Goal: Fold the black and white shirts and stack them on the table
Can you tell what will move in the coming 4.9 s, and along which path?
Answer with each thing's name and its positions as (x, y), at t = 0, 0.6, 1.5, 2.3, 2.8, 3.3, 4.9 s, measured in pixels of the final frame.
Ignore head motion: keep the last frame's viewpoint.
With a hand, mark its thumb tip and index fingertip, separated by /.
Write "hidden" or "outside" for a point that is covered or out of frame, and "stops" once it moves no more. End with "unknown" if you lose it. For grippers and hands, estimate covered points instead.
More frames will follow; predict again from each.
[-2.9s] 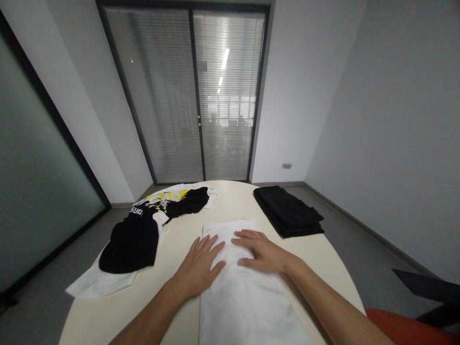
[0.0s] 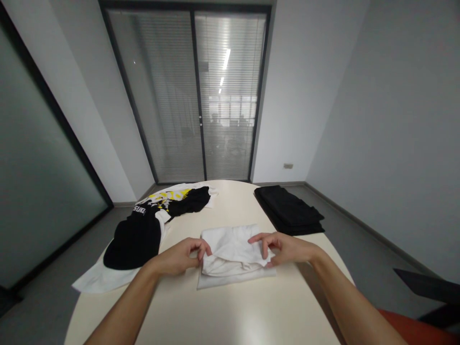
folded white T-shirt: (234, 255) (234, 254) (237, 254) (233, 265) (238, 270) (251, 275) (274, 201)
left hand: (203, 263)/(199, 261) (204, 273)/(214, 264) (222, 270)/(229, 249) (213, 243)/(210, 249) (216, 269)/(234, 253) (234, 284)/(243, 252) unknown
right hand: (270, 270)/(267, 261) (266, 264)/(258, 254) (259, 229)/(254, 228) (252, 242)/(245, 235) (267, 249)/(273, 251) (258, 228)/(271, 243) (272, 182)/(276, 180)

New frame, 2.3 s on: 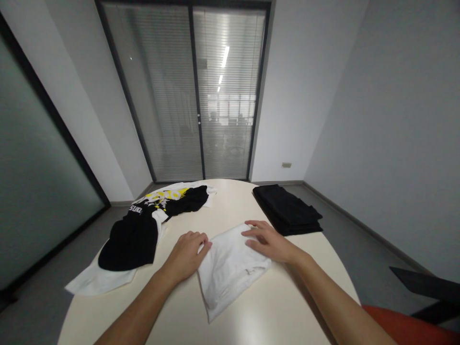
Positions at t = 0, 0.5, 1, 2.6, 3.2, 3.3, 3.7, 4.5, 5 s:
folded white T-shirt: (231, 265) (237, 270) (249, 275) (273, 200) (285, 203) stops
black printed T-shirt: (147, 221) (147, 221) (147, 221) (147, 221) (147, 221) (147, 221) (147, 221) (146, 217) (155, 215)
left hand: (210, 243)/(208, 249) (214, 269)/(232, 253) (232, 284)/(241, 252) unknown
right hand: (250, 242)/(243, 235) (266, 248)/(271, 250) (257, 227)/(270, 243) (271, 181)/(275, 179) unknown

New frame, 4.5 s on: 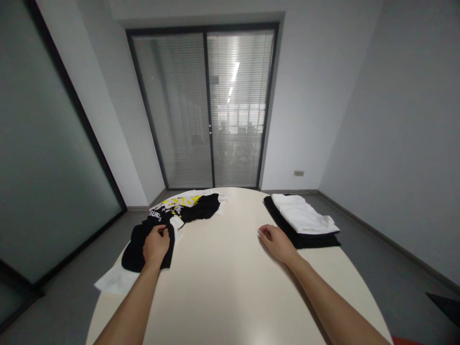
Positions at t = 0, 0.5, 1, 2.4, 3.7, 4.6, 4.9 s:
black printed T-shirt: (164, 222) (174, 221) (181, 235) (222, 249) (228, 259) (228, 269) (228, 264)
left hand: (166, 229)/(165, 227) (190, 224)/(192, 222) (169, 225)/(163, 218) (237, 267)/(244, 260) (186, 227)/(191, 231) (202, 238)/(201, 238) (191, 226)/(190, 223)
right hand: (260, 233)/(260, 234) (260, 233)/(260, 234) (261, 235)/(259, 234) (247, 243)/(245, 241) (279, 228)/(272, 215) (263, 245)/(258, 231) (269, 228)/(266, 219)

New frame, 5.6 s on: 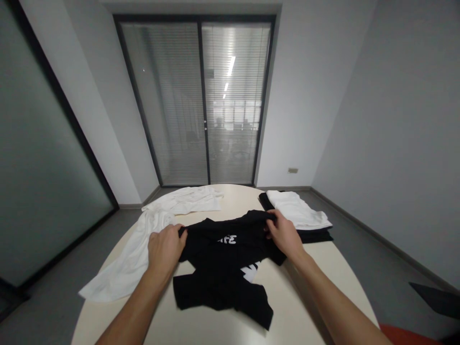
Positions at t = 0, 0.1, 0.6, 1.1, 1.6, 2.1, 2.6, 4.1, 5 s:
black printed T-shirt: (221, 261) (222, 261) (221, 255) (223, 238) (221, 239) (222, 237) (221, 228) stops
left hand: (184, 230)/(182, 231) (184, 232)/(181, 234) (193, 216)/(190, 211) (206, 214)/(198, 192) (204, 230)/(209, 223) (202, 238)/(206, 240) (206, 240)/(204, 231) (206, 252)/(214, 249) (215, 260)/(227, 250)
right hand: (268, 219)/(265, 214) (267, 218)/(265, 212) (252, 220)/(256, 202) (245, 214)/(248, 190) (245, 248)/(235, 240) (258, 225)/(253, 223) (256, 228)/(257, 216) (265, 222)/(261, 220) (253, 231)/(246, 227)

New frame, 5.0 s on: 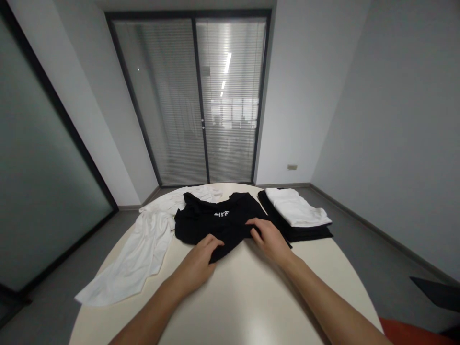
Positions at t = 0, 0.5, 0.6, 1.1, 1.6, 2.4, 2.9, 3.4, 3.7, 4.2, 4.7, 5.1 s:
black printed T-shirt: (221, 225) (225, 227) (225, 226) (226, 225) (222, 228) (220, 255) (224, 258) (226, 261) (229, 265) (233, 274) (234, 276) (231, 273)
left hand: (214, 260)/(225, 249) (215, 257)/(223, 239) (217, 258)/(224, 243) (212, 246)/(214, 223) (205, 235)/(211, 233) (232, 285)/(237, 266) (233, 306)/(237, 301) (235, 314)/(238, 256) (244, 325)/(247, 259) outside/(268, 309) (228, 260)/(226, 239) (217, 250)/(210, 232)
right hand: (252, 230)/(245, 226) (265, 221)/(258, 215) (266, 223)/(259, 218) (239, 254)/(239, 256) (252, 227)/(252, 232) (264, 235)/(262, 233) (267, 250)/(267, 246) (262, 242)/(256, 233) (269, 249)/(262, 235) (307, 296)/(280, 258) (249, 252)/(245, 233) (248, 257)/(246, 237)

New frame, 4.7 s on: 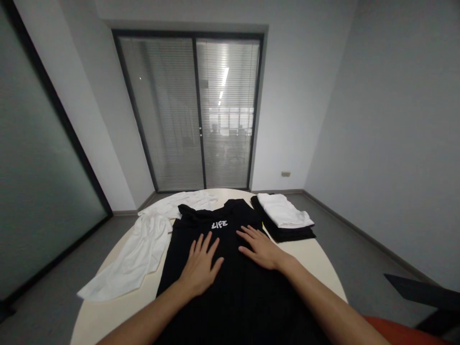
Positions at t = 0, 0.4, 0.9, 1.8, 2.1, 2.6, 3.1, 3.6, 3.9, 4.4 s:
black printed T-shirt: (226, 272) (224, 270) (221, 262) (214, 256) stops
left hand: (221, 258)/(219, 239) (211, 249)/(205, 233) (197, 211)/(191, 210) (185, 206)/(184, 209) (190, 206)/(181, 197) (186, 220)/(187, 213) (153, 210)/(145, 206) (208, 239)/(202, 227) (208, 240)/(204, 225) (195, 237)/(191, 231)
right hand: (240, 250)/(237, 234) (239, 255)/(238, 237) (234, 215)/(236, 212) (235, 199)/(235, 197) (226, 208)/(226, 199) (222, 216)/(227, 211) (241, 218)/(238, 214) (253, 212)/(249, 205) (249, 211)/(252, 197) (253, 210)/(248, 204)

